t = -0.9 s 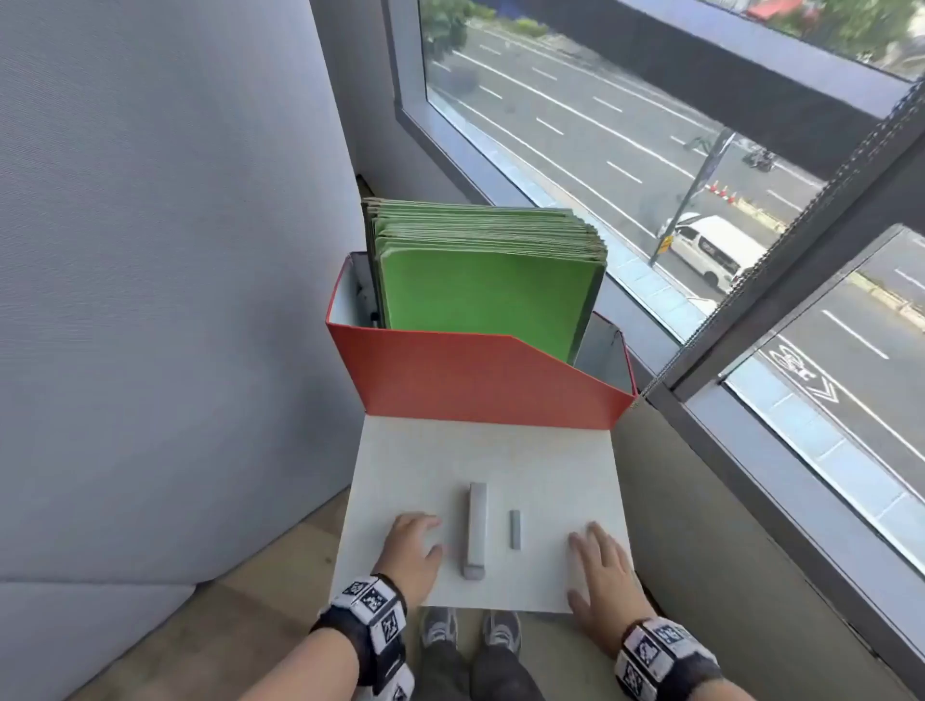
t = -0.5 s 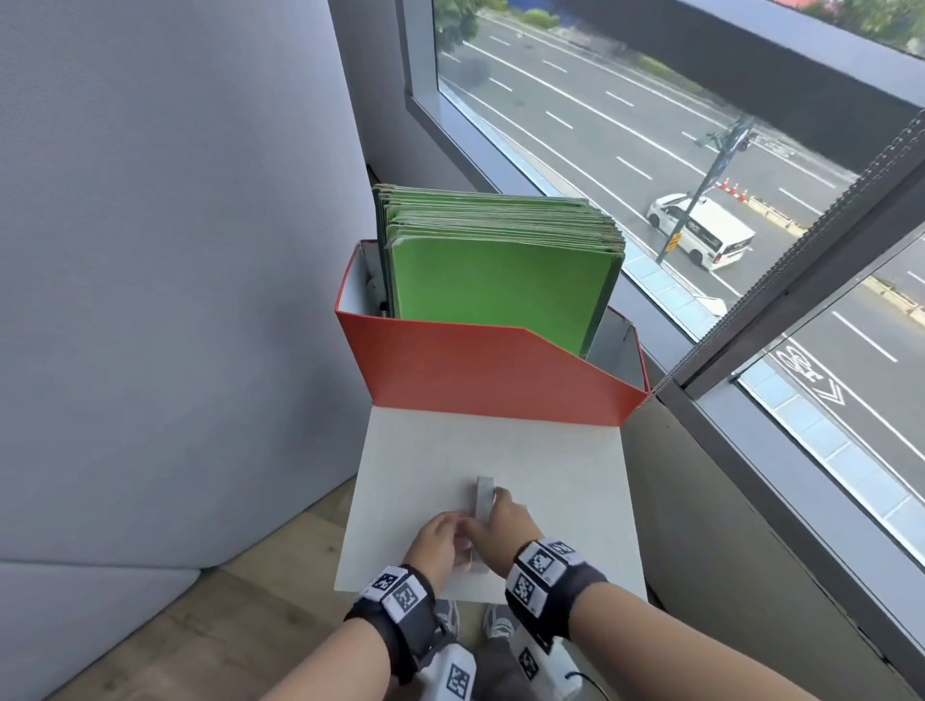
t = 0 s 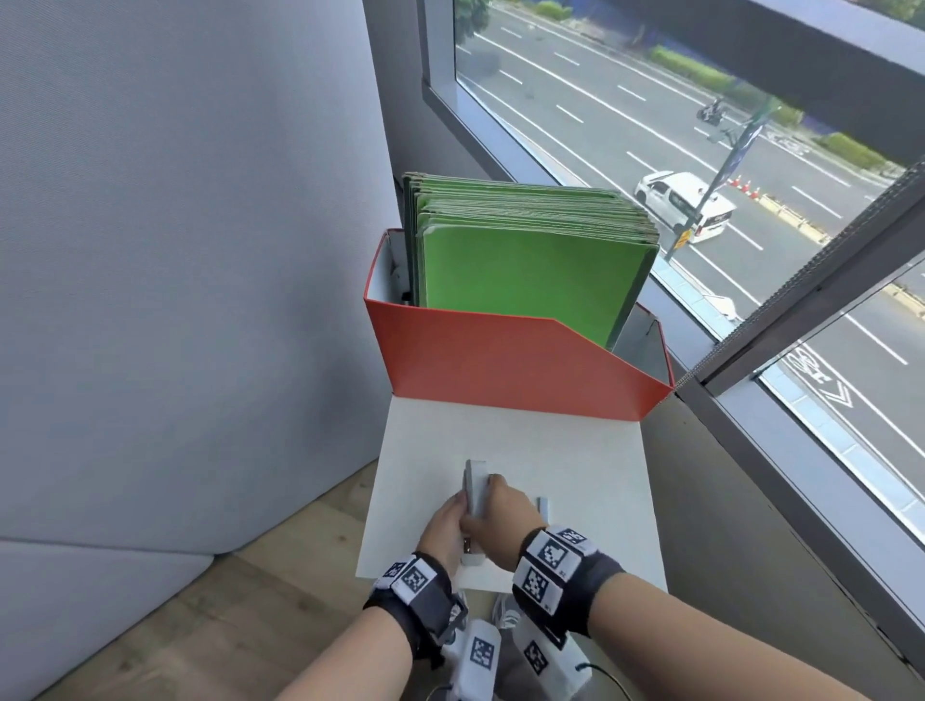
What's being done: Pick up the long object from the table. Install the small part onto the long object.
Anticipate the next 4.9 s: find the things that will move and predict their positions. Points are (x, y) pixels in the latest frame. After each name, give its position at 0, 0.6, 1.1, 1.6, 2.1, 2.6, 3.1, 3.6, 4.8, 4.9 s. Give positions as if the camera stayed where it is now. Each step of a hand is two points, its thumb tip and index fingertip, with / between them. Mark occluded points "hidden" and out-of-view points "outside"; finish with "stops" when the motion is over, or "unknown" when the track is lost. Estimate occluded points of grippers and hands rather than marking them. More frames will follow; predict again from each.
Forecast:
grey stapler: (474, 503) (485, 519) (502, 485) (496, 498) (490, 479) (485, 478) (499, 476) (499, 481) (515, 497) (514, 497)
left hand: (467, 492)/(491, 495) (475, 501)/(490, 522) (479, 500)/(511, 512) (492, 493)/(514, 492) (489, 459)/(502, 474) (482, 458)/(498, 472) (498, 456)/(513, 472) (500, 460)/(514, 477) (515, 477)/(533, 494) (508, 478)/(535, 501)
right hand: (468, 509)/(484, 498) (499, 478)/(522, 507) (507, 414)/(529, 427) (493, 411)/(514, 439) (533, 502)/(545, 480) (546, 507)/(550, 504) (500, 479)/(503, 481) (503, 478)/(500, 474) (518, 410)/(521, 418) (517, 410)/(520, 422)

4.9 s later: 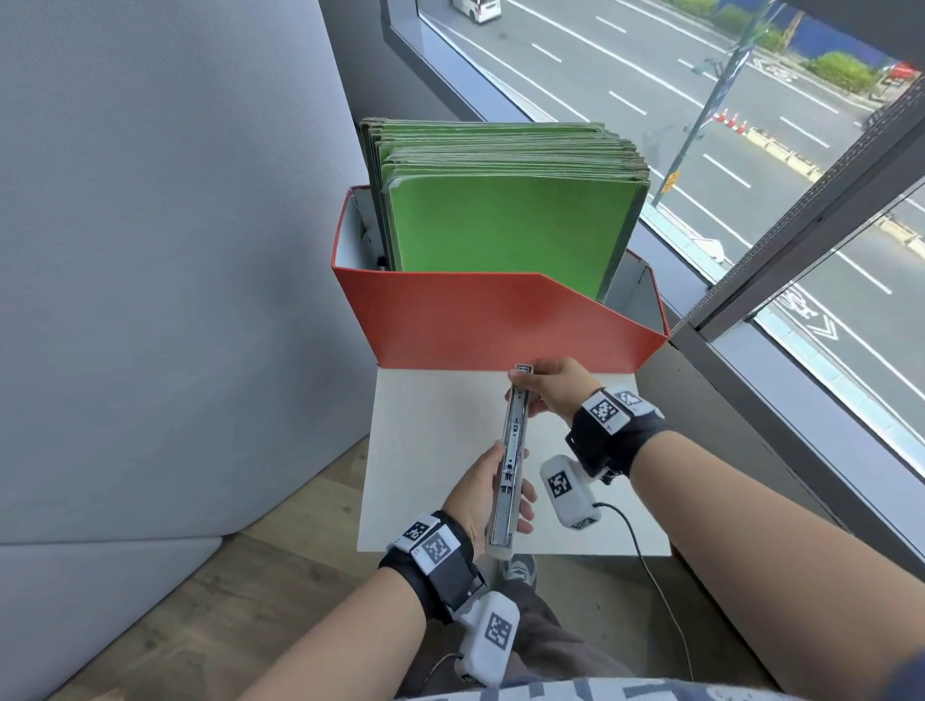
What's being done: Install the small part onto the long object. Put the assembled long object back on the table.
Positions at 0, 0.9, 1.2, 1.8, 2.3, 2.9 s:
grey stapler: (510, 461) (498, 469) (495, 456) (488, 458) (440, 442) (411, 397)
left hand: (503, 443)/(532, 463) (490, 439)/(512, 461) (477, 422)/(512, 443) (490, 429)/(510, 452) (446, 438)/(441, 429) (418, 399)/(424, 402)
right hand: (507, 373)/(512, 385) (493, 438)/(489, 412) (497, 493)/(488, 465) (496, 478)/(500, 459) (445, 467)/(432, 457) (418, 418)/(420, 428)

